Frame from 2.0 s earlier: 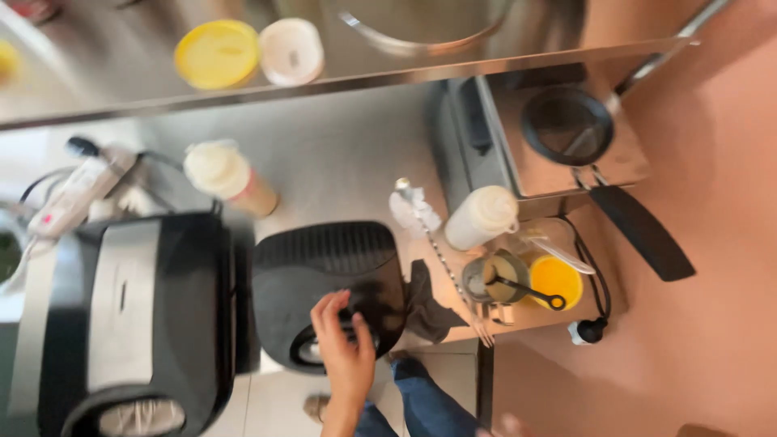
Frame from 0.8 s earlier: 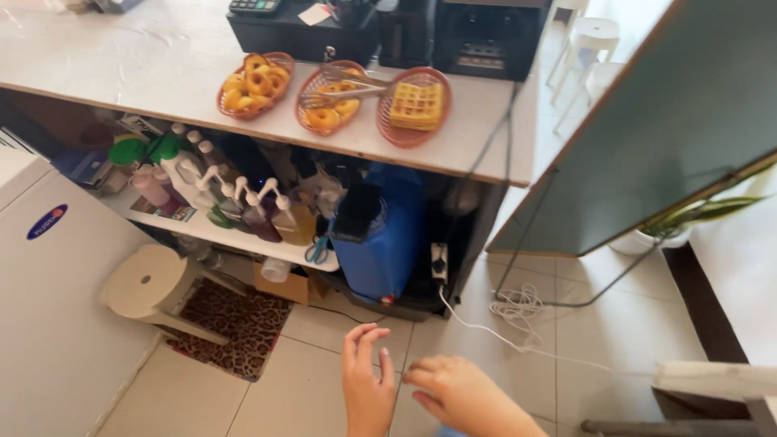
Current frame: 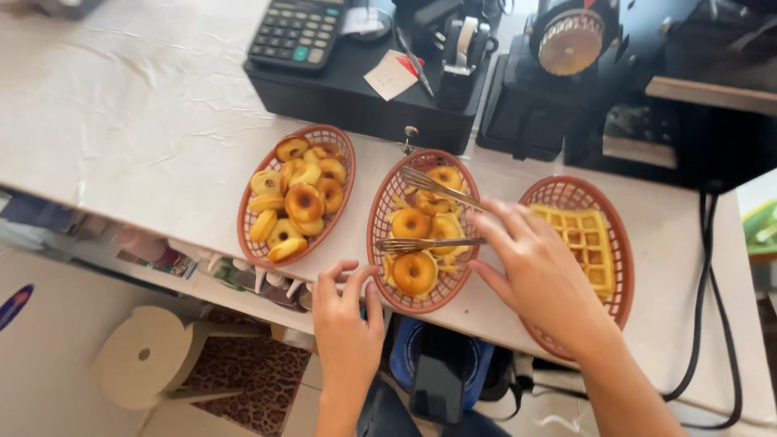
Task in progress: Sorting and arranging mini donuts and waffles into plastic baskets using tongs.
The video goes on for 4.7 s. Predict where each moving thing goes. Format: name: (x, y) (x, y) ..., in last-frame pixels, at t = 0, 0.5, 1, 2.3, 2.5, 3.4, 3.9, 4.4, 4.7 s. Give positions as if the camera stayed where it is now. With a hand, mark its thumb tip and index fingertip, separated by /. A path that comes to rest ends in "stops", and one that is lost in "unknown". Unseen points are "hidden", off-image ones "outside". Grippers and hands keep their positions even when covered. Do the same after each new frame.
metal tongs: (452, 221) (350, 225) (432, 133) (406, 201) (403, 195) (426, 205) (403, 210) (391, 184) (373, 154)
stack of square waffles: (575, 246) (575, 246) (575, 246) (575, 246) (575, 246) (575, 246) (575, 246) (295, 141) (271, 112)
oval red plastic basket: (575, 267) (575, 267) (575, 267) (575, 267) (575, 267) (575, 267) (323, 169) (311, 167) (306, 167)
golden mini donut: (414, 273) (414, 273) (249, 279) (189, 271) stops
left hand: (374, 292)/(376, 271) (315, 301)/(303, 299) (223, 303)/(216, 291) (351, 246)/(355, 228) (353, 246)/(356, 231) (352, 249)/(358, 232) (356, 247)/(359, 230) (344, 247)/(349, 230) (341, 250)/(347, 231)
right hand: (472, 264)/(470, 216) (379, 243)/(364, 185) (452, 156)/(446, 127) (413, 199)/(437, 244) (410, 189)/(438, 232) (423, 188)/(454, 238) (404, 191)/(417, 244) (390, 176)/(410, 216) (372, 152)/(399, 193)

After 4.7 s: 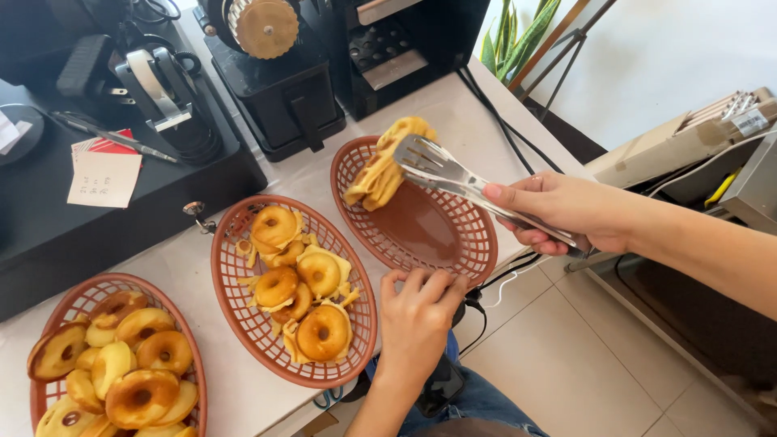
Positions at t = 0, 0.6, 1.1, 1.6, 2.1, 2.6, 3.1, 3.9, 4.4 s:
metal tongs: (486, 194) (532, 251) (535, 245) (538, 245) (535, 242) (544, 225) (549, 223) (546, 186) (418, 235)
stack of square waffles: (388, 164) (406, 207) (416, 193) (418, 190) (430, 202) (440, 209) (439, 210) (390, 197) (390, 197)
oval red plastic basket: (414, 214) (413, 213) (432, 209) stops
left hand: (457, 295)/(462, 275) (465, 292)/(463, 271) (438, 246)/(428, 216) (435, 223)/(425, 209) (468, 242)/(459, 218) (436, 180)/(397, 189) (445, 188)/(410, 179) (378, 196)/(349, 152) (312, 337)/(287, 328)
right hand: (487, 192)/(516, 231) (532, 229)/(569, 292) (533, 224)/(571, 288) (537, 221)/(563, 291) (539, 220)/(565, 285) (542, 209)/(589, 270) (547, 209)/(604, 254) (555, 173)/(583, 217) (449, 245)/(432, 210)

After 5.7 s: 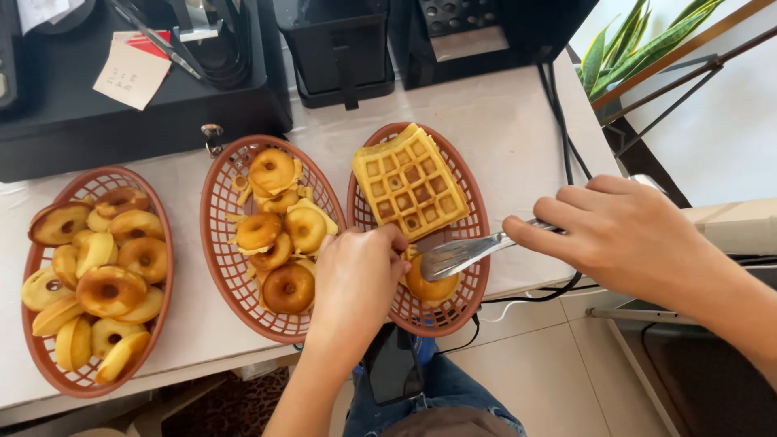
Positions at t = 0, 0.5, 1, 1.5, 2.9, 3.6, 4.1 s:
metal tongs: (516, 235) (488, 236) (481, 237) (487, 249) (468, 244) (474, 247) (476, 249)
left hand: (403, 265)/(401, 254) (406, 266)/(406, 260) (405, 265)/(410, 271) (406, 271)/(405, 265) (396, 286)/(400, 270) (397, 283)/(394, 260) (393, 282)/(391, 262)
right hand: (551, 224)/(517, 214) (525, 218)/(498, 207) (510, 222)/(487, 206) (510, 228)/(505, 222) (471, 213)/(475, 213) (482, 220)/(487, 221) (485, 226)/(482, 221)

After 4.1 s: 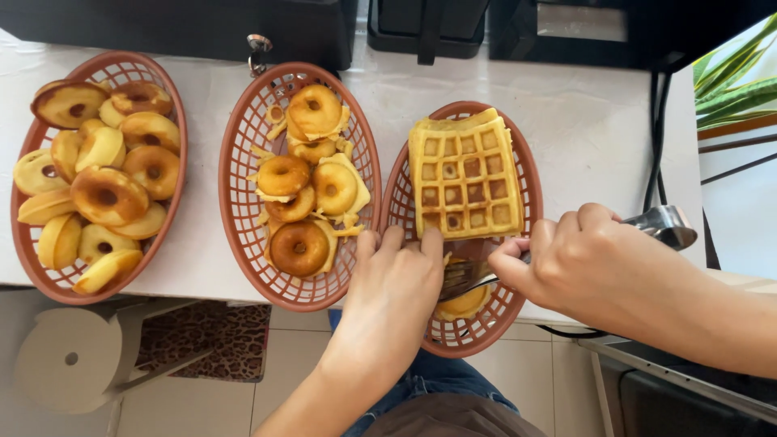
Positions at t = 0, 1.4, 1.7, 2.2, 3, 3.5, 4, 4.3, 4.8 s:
metal tongs: (522, 261) (571, 254) (563, 236) (579, 221) (609, 203) (584, 253) (626, 223) (614, 222) (587, 273)
golden mini donut: (461, 295) (462, 271) (464, 273) (464, 273) (481, 268) (467, 273) stops
left hand: (419, 272)/(422, 249) (430, 267)/(428, 254) (400, 274)/(405, 239) (333, 268)/(333, 238) (477, 293)/(483, 247) (462, 300)/(460, 243) (464, 294)/(445, 256) (464, 290)/(451, 250) (469, 279)/(455, 257)
right hand: (540, 237)/(540, 231) (509, 229)/(521, 224) (550, 214)/(549, 204) (589, 240)/(621, 224) (641, 209)/(623, 188) (594, 252)/(612, 251) (573, 267)/(578, 263) (543, 262)/(559, 263) (527, 264)/(534, 265)

